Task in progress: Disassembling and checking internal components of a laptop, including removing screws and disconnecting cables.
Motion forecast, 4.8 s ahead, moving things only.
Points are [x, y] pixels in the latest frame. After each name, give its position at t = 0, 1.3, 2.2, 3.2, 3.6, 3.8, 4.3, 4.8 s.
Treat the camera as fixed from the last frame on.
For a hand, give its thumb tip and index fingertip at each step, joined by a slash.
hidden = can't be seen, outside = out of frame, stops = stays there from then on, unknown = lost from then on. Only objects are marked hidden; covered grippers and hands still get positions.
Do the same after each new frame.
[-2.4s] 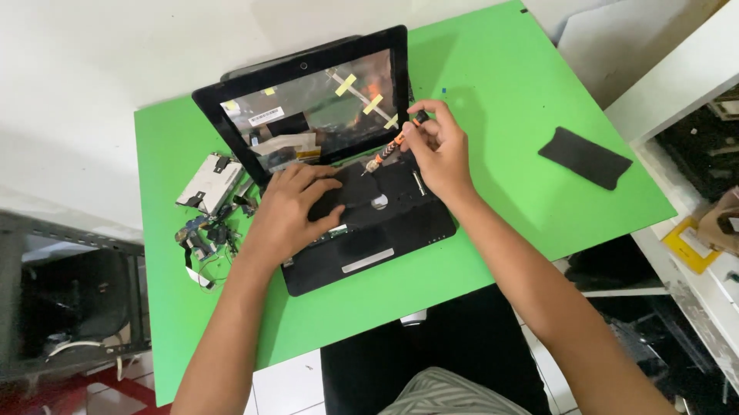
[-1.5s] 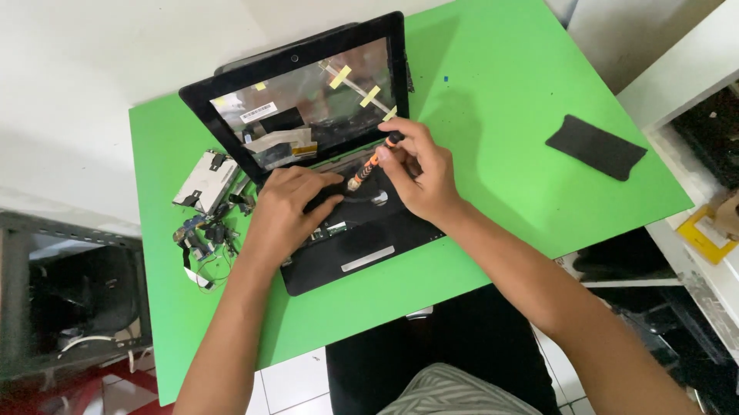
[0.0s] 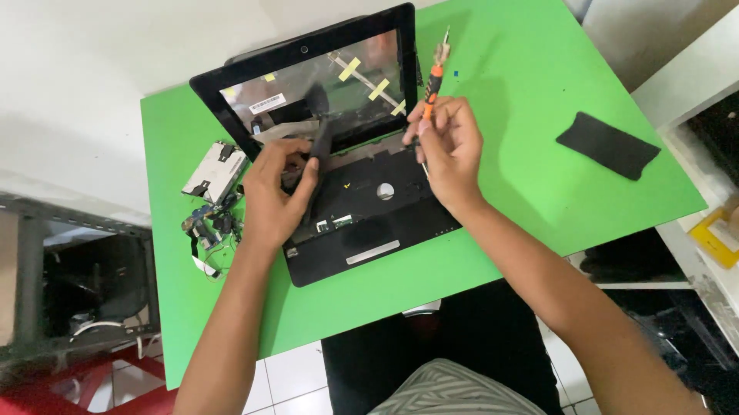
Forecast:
orange and black screwdriver: [432, 92] [372, 138] [396, 114] [374, 122] [406, 108] [393, 134] [383, 153] [385, 153]
black foam sheet: [316, 152] [312, 151] [327, 157] [329, 157] [332, 157] [337, 161] [330, 183] [331, 179]
left hand: [313, 159]/[312, 146] [299, 153]/[299, 130] [324, 173]/[314, 143] [326, 172]/[318, 147] [327, 173]/[322, 146] [331, 178]/[328, 148] [333, 182]/[331, 159] [332, 182]/[332, 159]
right hand: [424, 120]/[439, 128] [390, 183]/[363, 129] [386, 121]/[383, 110] [371, 134]/[377, 108] [406, 112]/[406, 86] [392, 137]/[387, 114] [378, 165]/[378, 143] [382, 163]/[379, 146]

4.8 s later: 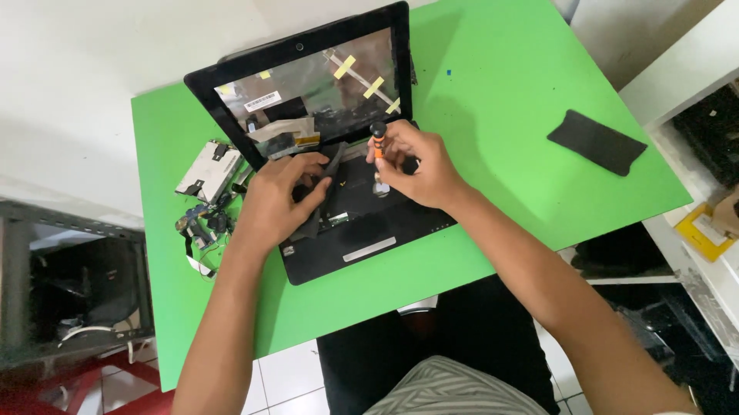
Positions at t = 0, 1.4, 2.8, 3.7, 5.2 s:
orange and black screwdriver: [379, 152] [368, 159] [365, 158] [363, 160] [385, 132]
black foam sheet: [326, 178] [341, 188] [336, 185] [334, 187] [339, 172]
left hand: [326, 181]/[326, 158] [340, 192]/[343, 157] [334, 194]/[335, 154] [338, 194]/[339, 156] [346, 176]/[345, 170]
right hand: [376, 162]/[373, 145] [368, 167]/[369, 148] [364, 165]/[364, 143] [362, 168]/[361, 149] [387, 134]/[390, 121]

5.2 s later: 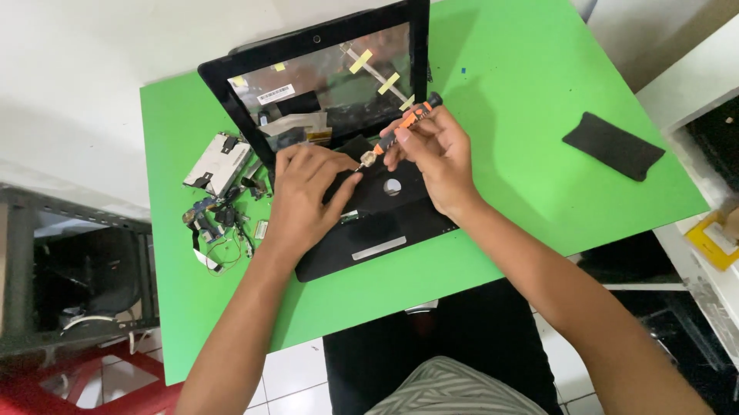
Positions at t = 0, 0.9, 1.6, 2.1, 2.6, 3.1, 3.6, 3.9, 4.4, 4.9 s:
orange and black screwdriver: [401, 128] [401, 139] [407, 124] [396, 130] [441, 99] [434, 111] [436, 106] [428, 124] [451, 101] [363, 170]
black foam sheet: [351, 165] [351, 165] [351, 165] [351, 165] [349, 165] [335, 143] [337, 149] [340, 151] [330, 134] [305, 130]
metal screwdriver bit: [359, 169] [354, 165] [353, 161] [350, 160] [393, 136] hidden hidden hidden hidden hidden
left hand: [359, 172]/[359, 165] [344, 164]/[343, 173] [347, 166]/[345, 167] [344, 165]/[344, 166] [356, 190]/[336, 145] [329, 159]/[322, 144] [337, 168]/[330, 142] [339, 172]/[329, 144] [333, 156]/[319, 134] [308, 149]/[302, 132]
right hand: [403, 130]/[405, 117] [391, 143]/[403, 124] [417, 124]/[420, 107] [409, 130]/[411, 117] [445, 96]/[457, 88] [429, 113]/[436, 102] [435, 109]/[438, 94] [423, 127]/[432, 113] [444, 107]/[457, 95] [367, 174]/[364, 151]

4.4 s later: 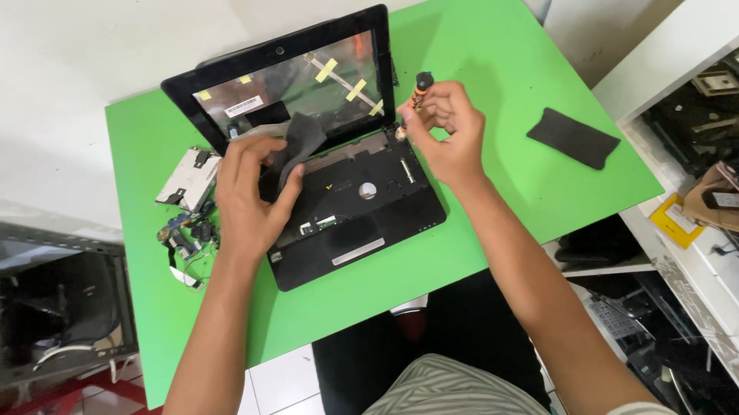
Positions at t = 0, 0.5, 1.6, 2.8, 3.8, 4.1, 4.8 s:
orange and black screwdriver: [413, 105] [333, 177] [292, 193] [338, 148] [338, 151] [342, 130] [344, 123]
black foam sheet: [297, 144] [271, 142] [249, 134] [295, 177] [295, 190] stops
metal screwdriver bit: hidden hidden hidden [336, 193] [339, 194] [331, 161] [311, 81]
flat display ribbon cable: [263, 130] [263, 130] [263, 130] [263, 130] [263, 130] [259, 168] [271, 127]
left hand: [302, 165]/[285, 144] [277, 160]/[269, 143] [258, 151]/[254, 144] [316, 191]/[300, 163] [246, 153]/[244, 127] [247, 149]/[242, 143] [277, 168]/[266, 143]
right hand: [407, 111]/[418, 99] [338, 181]/[333, 158] [292, 199]/[286, 188] [334, 147]/[326, 143] [335, 142]/[326, 139] [342, 128]/[337, 120] [350, 123]/[338, 111]

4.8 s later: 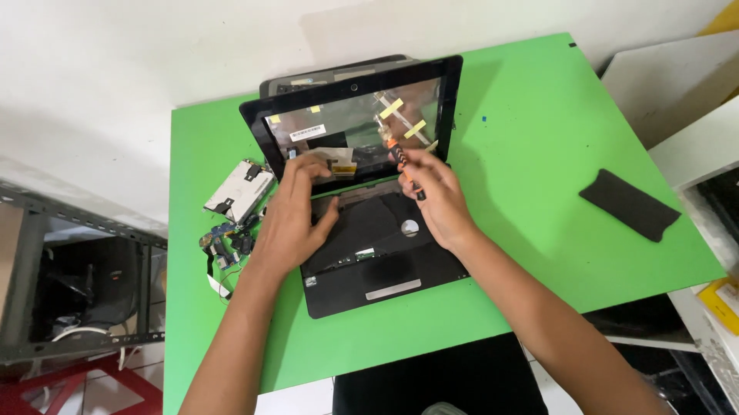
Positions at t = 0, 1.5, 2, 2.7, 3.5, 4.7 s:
orange and black screwdriver: [402, 163] [391, 157] [391, 156] [397, 162] [413, 144] [432, 145]
black foam sheet: [356, 225] [366, 223] [366, 222] [364, 221] [381, 231] [381, 231]
hard drive in metal caddy: [239, 190] [239, 190] [239, 190] [239, 190] [239, 190] [210, 194]
metal screwdriver bit: [378, 119] [352, 119] [358, 115] [353, 127] hidden hidden
left hand: [331, 197]/[327, 173] [357, 221]/[356, 213] [356, 221]/[356, 213] [370, 241]/[371, 202] [305, 190]/[298, 204] [174, 199]/[226, 158]
right hand: [407, 164]/[397, 151] [394, 171]/[387, 147] [391, 170]/[385, 151] [394, 172]/[392, 155] [409, 158]/[411, 142] [428, 156]/[423, 145]

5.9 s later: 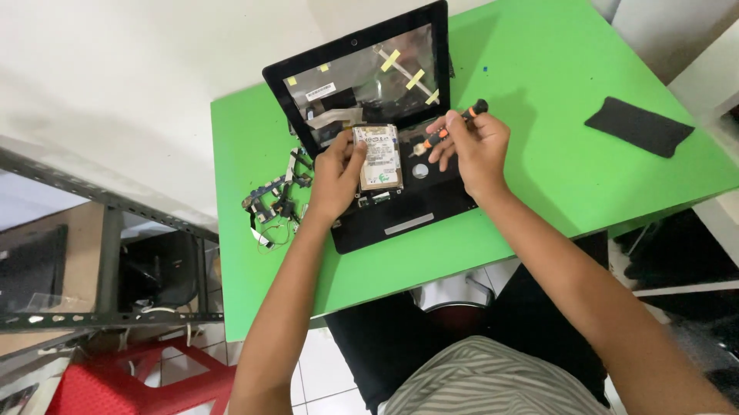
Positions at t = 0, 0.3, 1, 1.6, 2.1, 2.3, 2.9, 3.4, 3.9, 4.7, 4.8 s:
orange and black screwdriver: [449, 128] [447, 130] [421, 131] [416, 135] [416, 135] [424, 132] [437, 121] [446, 118] [429, 162] [433, 150] [434, 148]
hard drive in metal caddy: [378, 158] [381, 157] [377, 164] [380, 163] [381, 168] [379, 168] [372, 154] [350, 141] [374, 151] [403, 142] [403, 142]
metal screwdriver bit: hidden hidden hidden hidden hidden hidden [409, 159] [422, 163] [443, 204] [428, 185] [430, 183]
left hand: [361, 140]/[363, 131] [364, 144]/[364, 132] [358, 154]/[381, 142] [368, 158]/[377, 150] [400, 206]/[388, 138] [402, 210]/[386, 136] [402, 194]/[362, 108] [303, 156]/[350, 114] [328, 168]/[365, 121] [375, 155]/[388, 151] [378, 156]/[389, 156]
right hand: [453, 113]/[448, 128] [446, 114]/[445, 138] [420, 136]/[434, 124] [414, 143]/[426, 118] [413, 142]/[422, 122] [424, 134]/[435, 114] [438, 121]/[450, 106] [440, 121]/[456, 105] [423, 131]/[408, 143] [429, 131]/[429, 143] [430, 127]/[432, 140]

